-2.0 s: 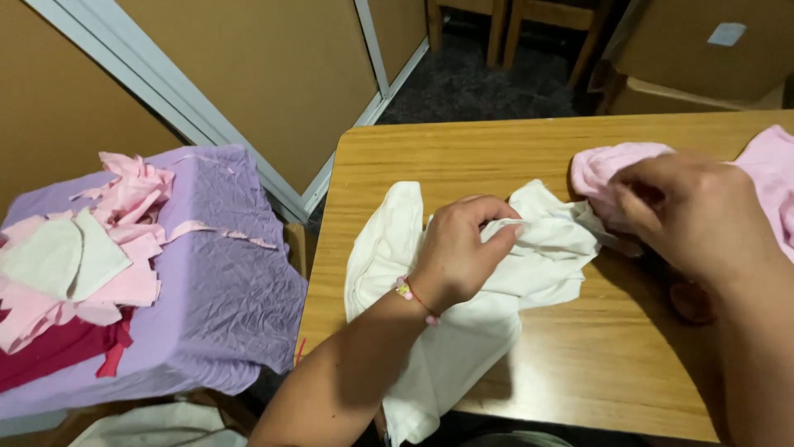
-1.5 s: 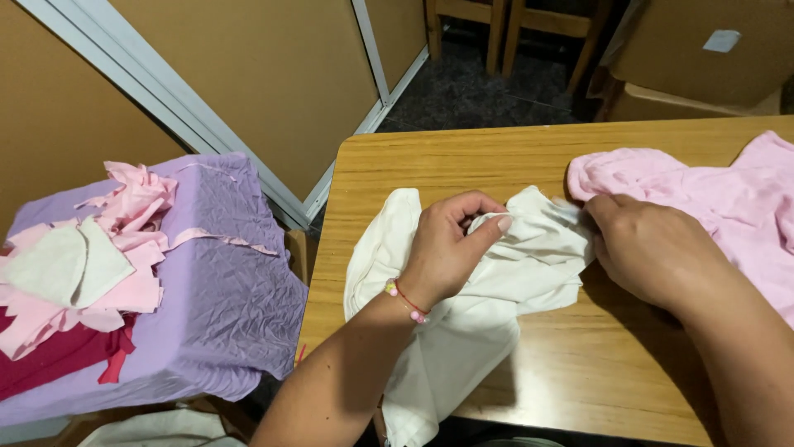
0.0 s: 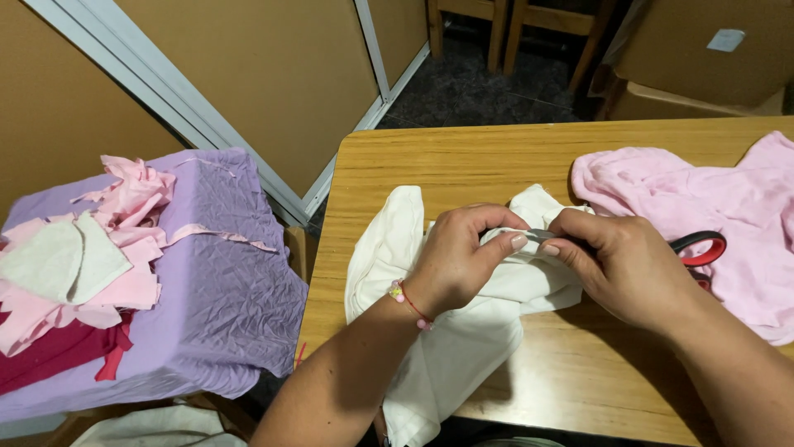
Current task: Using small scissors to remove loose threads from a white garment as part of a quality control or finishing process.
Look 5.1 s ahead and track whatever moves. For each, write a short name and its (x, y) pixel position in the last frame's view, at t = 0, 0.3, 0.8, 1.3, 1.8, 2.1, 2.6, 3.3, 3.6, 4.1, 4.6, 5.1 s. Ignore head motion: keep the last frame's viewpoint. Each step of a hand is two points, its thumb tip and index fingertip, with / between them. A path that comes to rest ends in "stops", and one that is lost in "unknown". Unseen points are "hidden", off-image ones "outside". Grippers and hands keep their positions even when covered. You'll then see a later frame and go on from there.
red and black scissors: (635, 251) (636, 250) (646, 235) (626, 248) (627, 250) (628, 249) (630, 243) (624, 246) (616, 252) (624, 246) (640, 242) (619, 242)
left hand: (521, 236)/(528, 236) (521, 238)/(528, 238) (521, 237)/(530, 237) (514, 233)/(518, 239) (524, 244)/(527, 243) (524, 242)/(526, 246) (532, 253)/(531, 244) (505, 249)/(519, 236) (514, 246)/(517, 238) (521, 253)/(527, 239) (518, 250)/(524, 238) (523, 257)/(531, 240)
right hand: (548, 245)/(562, 253) (548, 247)/(559, 252) (581, 218)/(587, 215) (556, 239)/(557, 248) (556, 243)/(554, 235) (557, 236)/(557, 240) (555, 240)/(561, 228) (558, 244)/(549, 235) (554, 248)/(544, 237) (555, 251)/(548, 243) (581, 231)/(569, 223) (570, 248)/(557, 238)

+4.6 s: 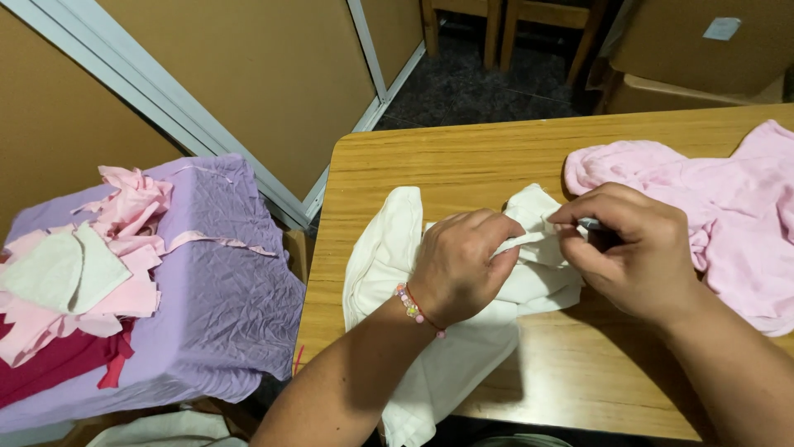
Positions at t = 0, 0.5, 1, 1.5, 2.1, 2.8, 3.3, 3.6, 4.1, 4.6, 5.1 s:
red and black scissors: (627, 237) (608, 238) (632, 233) (616, 241) (617, 253) (619, 261) (619, 260) (620, 260) (618, 260) (615, 264) (612, 263)
left hand: (510, 248)/(515, 236) (515, 255)/(522, 237) (500, 243)/(514, 241) (498, 249)/(501, 245) (511, 246)/(515, 206) (528, 241)/(536, 258) (535, 246)/(544, 246) (522, 247)/(533, 259) (529, 253)/(543, 254) (539, 246)/(548, 248) (533, 249)/(535, 248)
right hand: (571, 228)/(559, 220) (562, 244)/(549, 235) (550, 243)/(544, 214) (550, 244)/(541, 235) (547, 245)/(537, 250) (556, 242)/(555, 258) (555, 241)/(554, 258) (557, 238)/(556, 255) (554, 238)/(554, 258) (551, 245)/(559, 267) (546, 245)/(565, 273)

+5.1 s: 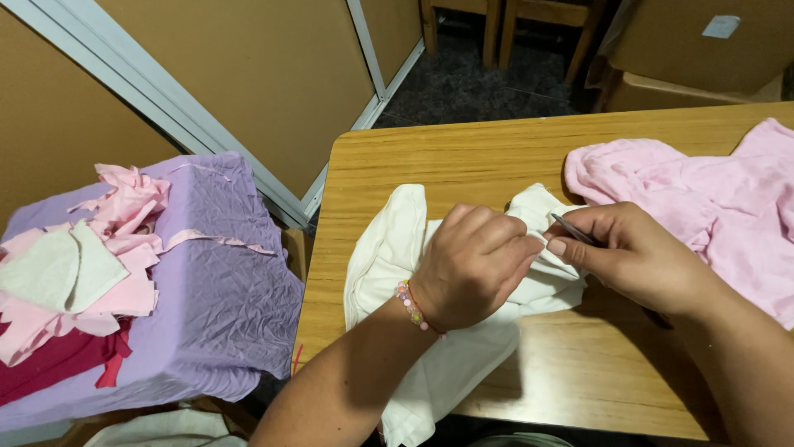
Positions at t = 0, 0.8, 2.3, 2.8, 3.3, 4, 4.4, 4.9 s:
red and black scissors: (612, 261) (613, 260) (613, 251) (618, 243) (614, 247) (617, 249) (617, 248) (653, 229)
left hand: (532, 247)/(535, 246) (519, 244)/(520, 248) (510, 236)/(519, 245) (511, 245)/(524, 231) (528, 235)/(524, 239) (534, 240)/(535, 240) (528, 236)/(528, 237) (514, 221)/(512, 221)
right hand: (546, 243)/(564, 271) (546, 244)/(576, 267) (542, 248)/(529, 234) (547, 238)/(547, 235) (543, 245)/(540, 234) (547, 237)/(544, 240) (546, 233)/(547, 239) (584, 213)/(577, 152)

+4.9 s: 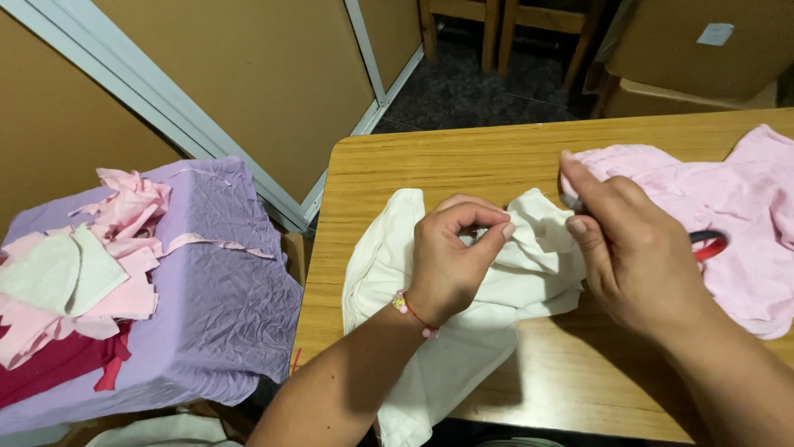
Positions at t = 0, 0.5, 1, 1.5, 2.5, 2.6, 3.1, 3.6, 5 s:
red and black scissors: (645, 233) (643, 253) (644, 252) (646, 252) (618, 247) (614, 245) (618, 247) (656, 244) (656, 249)
left hand: (509, 226)/(507, 226) (509, 226)/(509, 226) (512, 228)/(512, 228) (514, 228)/(512, 228) (520, 241)/(520, 241) (521, 242)/(521, 241) (521, 243)/(520, 245) (519, 233)/(519, 232) (512, 232)/(514, 232)
right hand: (578, 218)/(570, 158) (547, 237)/(549, 229) (546, 237)/(553, 230) (546, 239)/(549, 229) (545, 241)/(543, 240) (547, 240)/(545, 238) (551, 248)/(542, 239) (570, 231)/(551, 178) (545, 237)/(549, 223)

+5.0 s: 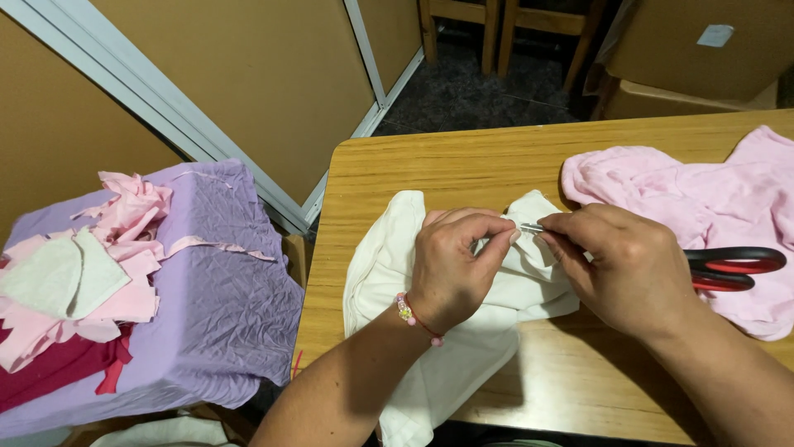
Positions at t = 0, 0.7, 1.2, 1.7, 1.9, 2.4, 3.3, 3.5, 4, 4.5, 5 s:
red and black scissors: (655, 251) (666, 252) (665, 254) (668, 254) (672, 254) (626, 252) (620, 245) (641, 248) (654, 253) (655, 255) (666, 254)
right hand: (545, 238)/(548, 225) (560, 243)/(545, 222) (551, 239)/(545, 227) (569, 246)/(548, 232) (566, 246)/(551, 220) (547, 245)/(539, 233) (547, 244)/(542, 237) (546, 237)/(549, 214) (553, 238)/(559, 231) stops

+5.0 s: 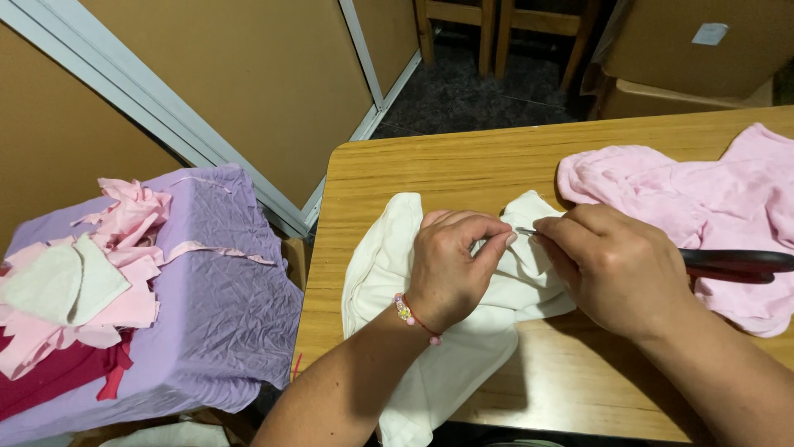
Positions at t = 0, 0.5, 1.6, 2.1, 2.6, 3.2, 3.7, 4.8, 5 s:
red and black scissors: (660, 252) (659, 250) (618, 251) (647, 248) (651, 252) (653, 255) stops
right hand: (545, 242)/(544, 224) (551, 234)/(550, 214) (538, 254)/(533, 240) (557, 232)/(554, 170) (552, 239)/(553, 228) stops

